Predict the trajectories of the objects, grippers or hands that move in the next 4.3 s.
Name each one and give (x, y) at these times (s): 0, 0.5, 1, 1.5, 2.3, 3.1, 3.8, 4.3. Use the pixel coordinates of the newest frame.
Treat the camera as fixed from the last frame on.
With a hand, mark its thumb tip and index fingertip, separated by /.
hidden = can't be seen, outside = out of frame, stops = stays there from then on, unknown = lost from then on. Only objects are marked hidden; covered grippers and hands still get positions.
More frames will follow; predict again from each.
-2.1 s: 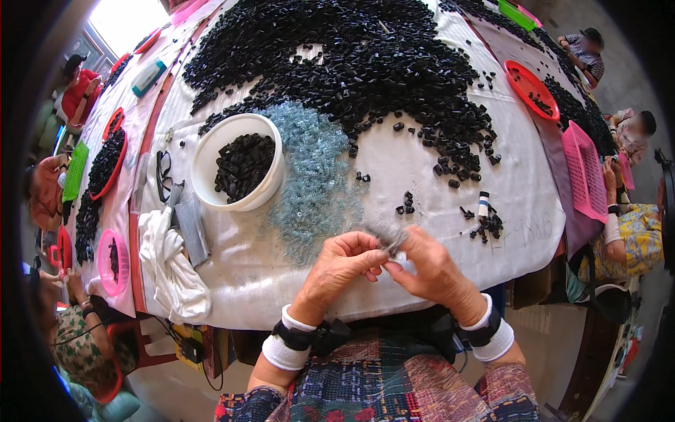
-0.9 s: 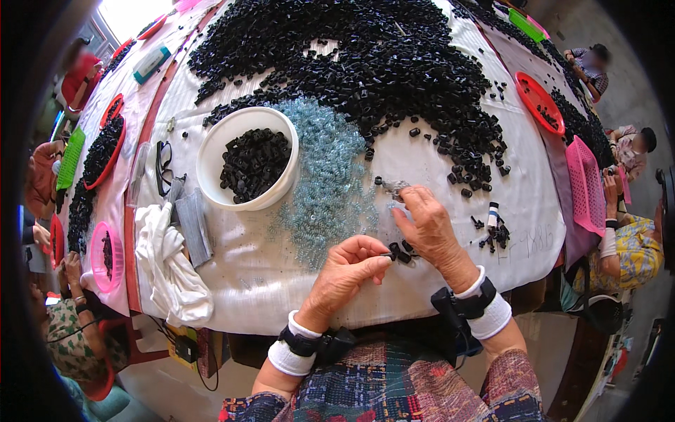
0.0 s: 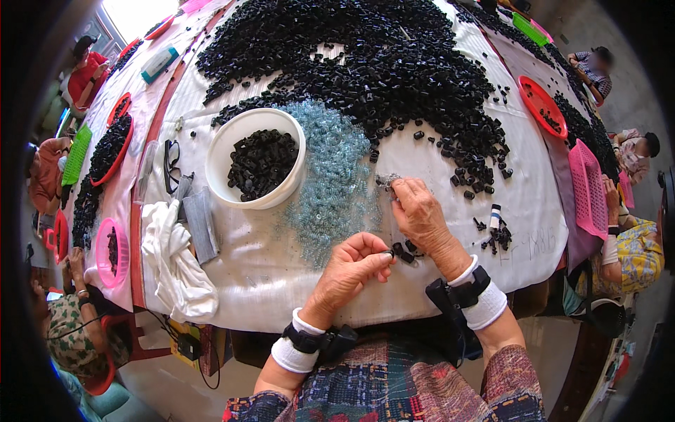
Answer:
small black plastic cap: (390, 253) (386, 248) hidden hidden hidden hidden (397, 241) (397, 246)
left hand: (385, 254)/(384, 248) (385, 251)/(386, 240) (389, 240)/(393, 239) (389, 233)/(390, 237) (390, 229)/(386, 230) (375, 228)/(380, 226) (391, 245)/(398, 236) (398, 253)/(398, 242)
right hand: (401, 202)/(395, 185) (417, 227)/(414, 207) (407, 245)/(410, 226) (406, 229)/(404, 218) (402, 227)/(404, 220) (410, 230)/(415, 219) (415, 241)/(421, 228) (416, 248)/(418, 238)

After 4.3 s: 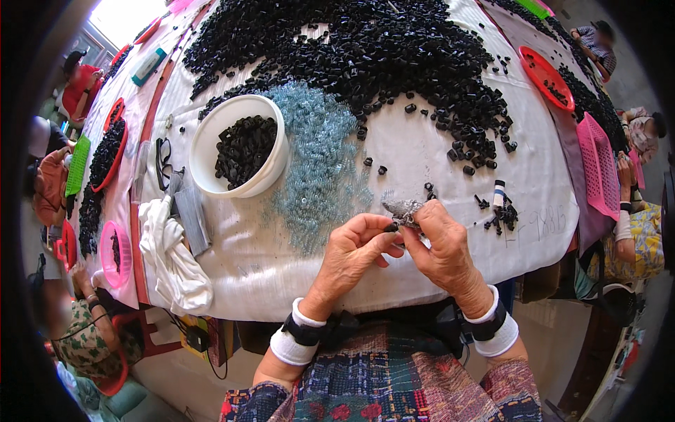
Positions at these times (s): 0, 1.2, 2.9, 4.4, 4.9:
small black plastic cap: (390, 228) (377, 228) (392, 232) (389, 227) (394, 230)
left hand: (391, 235)/(391, 223) (373, 234)/(377, 223) (391, 240)/(392, 231) (377, 220)/(384, 217) (386, 225)/(391, 224)
right hand: (410, 230)/(410, 218) (443, 211)/(443, 198) (408, 232)/(408, 222) (383, 239)/(396, 226) (388, 238)/(403, 230)

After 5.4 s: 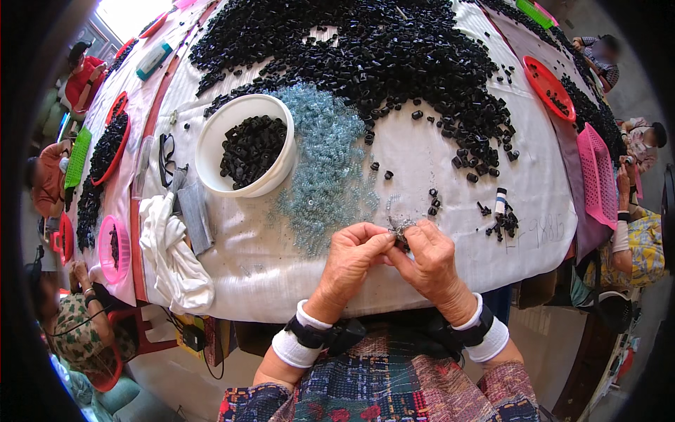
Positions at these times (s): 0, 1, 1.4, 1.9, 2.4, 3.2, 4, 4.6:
small black plastic cap: hidden hidden hidden (363, 220) (379, 218) (401, 230) (389, 228) (373, 223)
left hand: (386, 232)/(391, 235) (233, 142)/(257, 145) (349, 209)/(353, 204) (363, 226)/(362, 218) (376, 224)/(377, 216) (397, 238)/(399, 227) (386, 236)/(388, 227) (367, 231)/(370, 221)
right hand: (392, 246)/(406, 241) (423, 240)/(424, 222) (410, 240)/(412, 218) (412, 205)/(410, 189) (410, 216)/(411, 197) (415, 231)/(417, 208) (426, 210)/(425, 192) (394, 177)/(395, 168)

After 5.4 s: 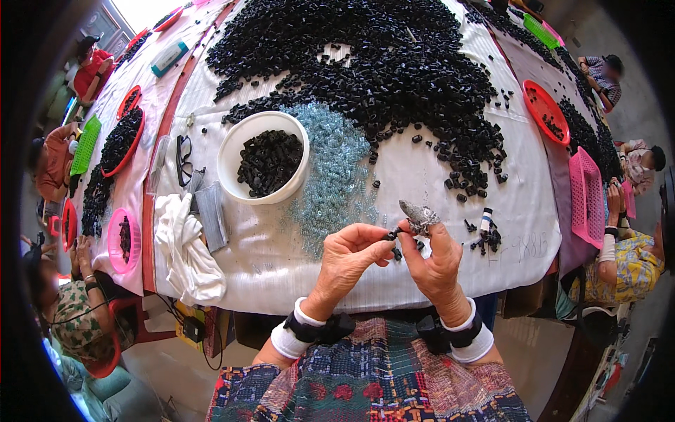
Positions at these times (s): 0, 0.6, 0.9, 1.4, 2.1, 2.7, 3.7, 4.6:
small black plastic cap: (391, 235) (394, 241) (392, 244) (393, 243) (393, 243) (394, 242) (396, 246) (267, 158)
left hand: (387, 243)/(387, 233) (391, 249)/(391, 238) (389, 251)/(390, 242) (393, 247)/(393, 244) (391, 245)/(392, 245) (387, 241)/(391, 242) (392, 246)/(396, 249) (251, 162)/(277, 157)
right hand: (405, 235)/(411, 216) (406, 243)/(412, 235) (404, 245)/(410, 239) (404, 243)/(410, 240) (401, 246)/(410, 241) (385, 252)/(400, 244) (388, 251)/(404, 248) (460, 192)/(465, 184)

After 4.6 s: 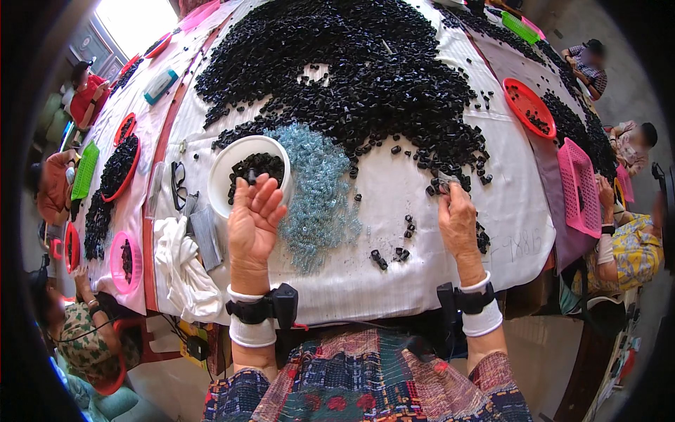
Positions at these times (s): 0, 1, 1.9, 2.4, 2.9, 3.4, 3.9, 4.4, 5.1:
small black plastic cap: hidden (354, 251) (369, 244) (374, 247) (375, 248) (375, 250) (374, 251) (370, 249) (372, 244)
left hand: (237, 184)/(261, 178) (351, 252)/(351, 249) (361, 248)/(364, 240) (371, 252)/(373, 246) (374, 254)/(374, 248) (374, 254)/(375, 248) (373, 256)/(371, 250) (368, 255)/(367, 250) (369, 250)/(370, 243)
right hand: (443, 197)/(447, 188) (397, 235)/(395, 219) (381, 241)/(388, 221) (383, 248)/(387, 235) (386, 249)/(387, 235) (388, 253)/(385, 239) (428, 221)/(433, 215) (406, 223)/(404, 216) (395, 237)/(395, 226)

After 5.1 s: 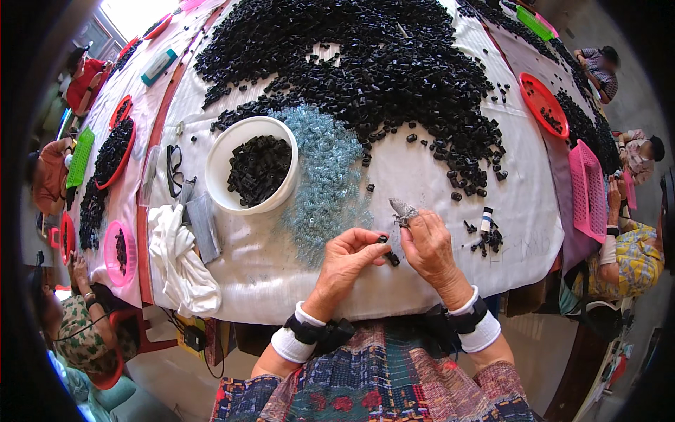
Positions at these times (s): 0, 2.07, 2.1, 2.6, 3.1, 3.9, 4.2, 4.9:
small black plastic cap: (383, 238) (390, 249) (389, 250) (387, 255) (391, 255) (392, 259) (393, 259) (354, 221)
left hand: (380, 245)/(381, 237) (389, 256)/(388, 248) (389, 256)/(388, 248) (387, 258)/(386, 253) (388, 256)/(389, 255) (387, 254)/(389, 256) (385, 252)/(388, 254) (346, 227)/(355, 227)
right hand: (407, 231)/(407, 220) (404, 251)/(405, 242) (403, 252)/(405, 244) (398, 255)/(398, 250) (399, 256)/(401, 250) (386, 268)/(399, 259) (391, 265)/(403, 259) (431, 238)/(438, 225)

